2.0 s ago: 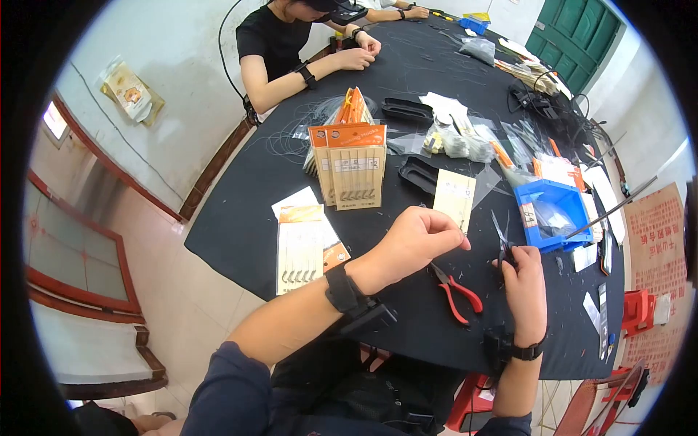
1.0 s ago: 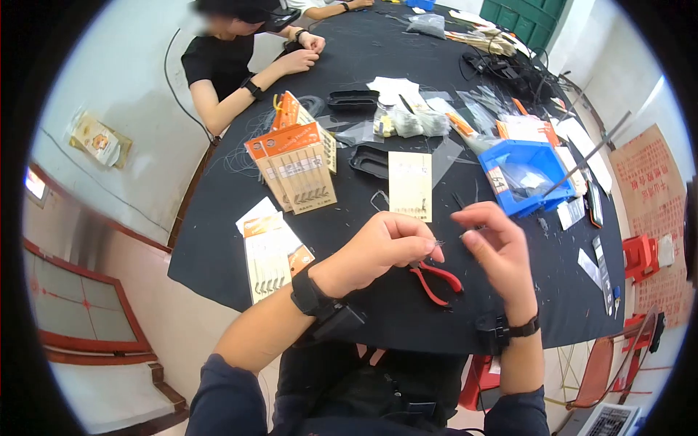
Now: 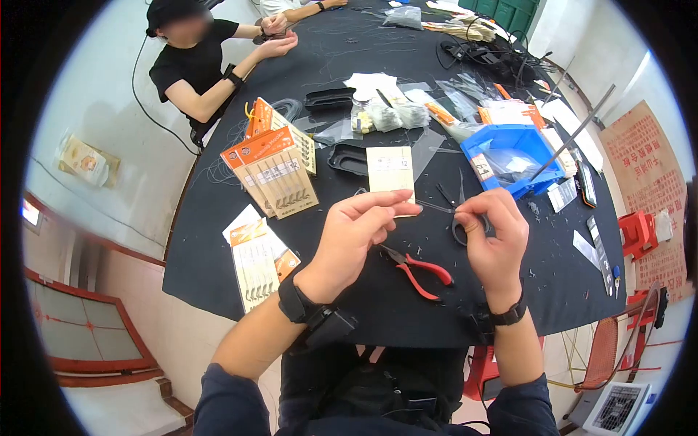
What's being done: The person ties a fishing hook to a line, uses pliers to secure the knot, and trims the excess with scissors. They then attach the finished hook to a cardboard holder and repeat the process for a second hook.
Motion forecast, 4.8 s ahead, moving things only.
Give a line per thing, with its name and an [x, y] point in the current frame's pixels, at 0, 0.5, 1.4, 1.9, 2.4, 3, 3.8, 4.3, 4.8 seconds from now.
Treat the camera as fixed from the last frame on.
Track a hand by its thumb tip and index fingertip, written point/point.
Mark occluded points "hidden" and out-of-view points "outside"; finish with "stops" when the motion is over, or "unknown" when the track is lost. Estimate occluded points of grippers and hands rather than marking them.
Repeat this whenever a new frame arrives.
beige cardboard hook holder: [392, 179] [392, 179] [392, 179] [392, 179] [392, 181] [417, 180] [415, 235] [414, 240] [424, 232]
fishing hook with line: [452, 210] [475, 211] [431, 243] [401, 197] [386, 183] [404, 196] [420, 222] [421, 223] [431, 216]
left hand: [391, 211]/[409, 196] [365, 199]/[385, 197] [424, 250]/[423, 249] [389, 200]/[396, 201] [377, 185]/[384, 187] [394, 204]/[396, 203] [414, 227]/[411, 228] [414, 231]/[411, 231] [410, 226]/[408, 224]
right hand: [462, 212]/[470, 212] [483, 208]/[489, 207] [435, 245]/[445, 237] [432, 219]/[439, 206] [406, 218]/[423, 215] [453, 184]/[453, 180] [437, 209]/[437, 192] [433, 211]/[436, 195] [450, 200]/[453, 185]

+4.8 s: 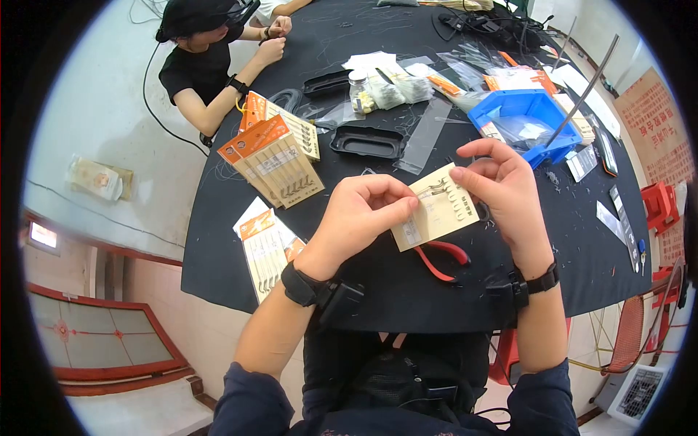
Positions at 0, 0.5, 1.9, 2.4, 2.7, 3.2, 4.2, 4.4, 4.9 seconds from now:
beige cardboard hook holder: [432, 208] [434, 197] [436, 191] [438, 185] [439, 182] [444, 180] [441, 190] [435, 194] [380, 187]
fishing hook with line: [438, 191] [448, 179] [452, 175] [458, 170] [460, 166] [466, 164] [462, 170] [454, 174] [414, 202]
left hand: [415, 203]/[415, 202] [408, 203]/[407, 193] [402, 194]/[401, 197] [397, 188]/[394, 189] [394, 184]/[389, 184] [392, 182]/[386, 184] [387, 189]/[378, 188] [383, 190]/[372, 188] [368, 168]/[381, 154]
right hand: [456, 171]/[459, 155] [467, 162]/[471, 146] [470, 159]/[476, 143] [477, 153]/[483, 137] [481, 149]/[487, 134] [486, 148]/[493, 132] [477, 154]/[483, 137] [468, 160]/[465, 141] [427, 197]/[417, 189]

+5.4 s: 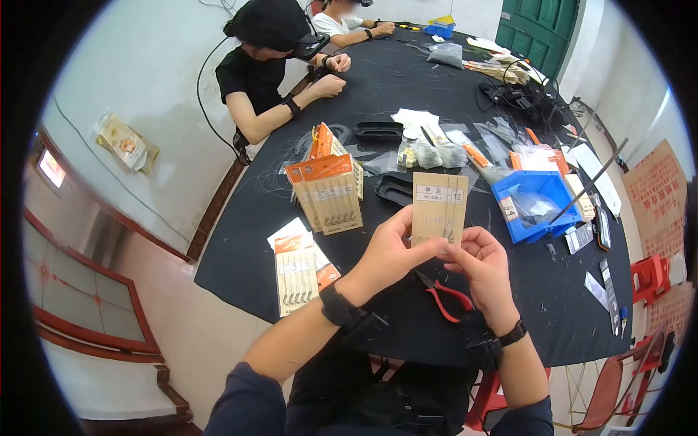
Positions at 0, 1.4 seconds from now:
beige cardboard hook holder: [438, 213] [424, 236]
fishing hook with line: [447, 241] [424, 259]
left hand: [440, 240]/[438, 212] [414, 231]/[416, 230]
right hand: [452, 245]/[454, 238] [465, 144]/[464, 143]

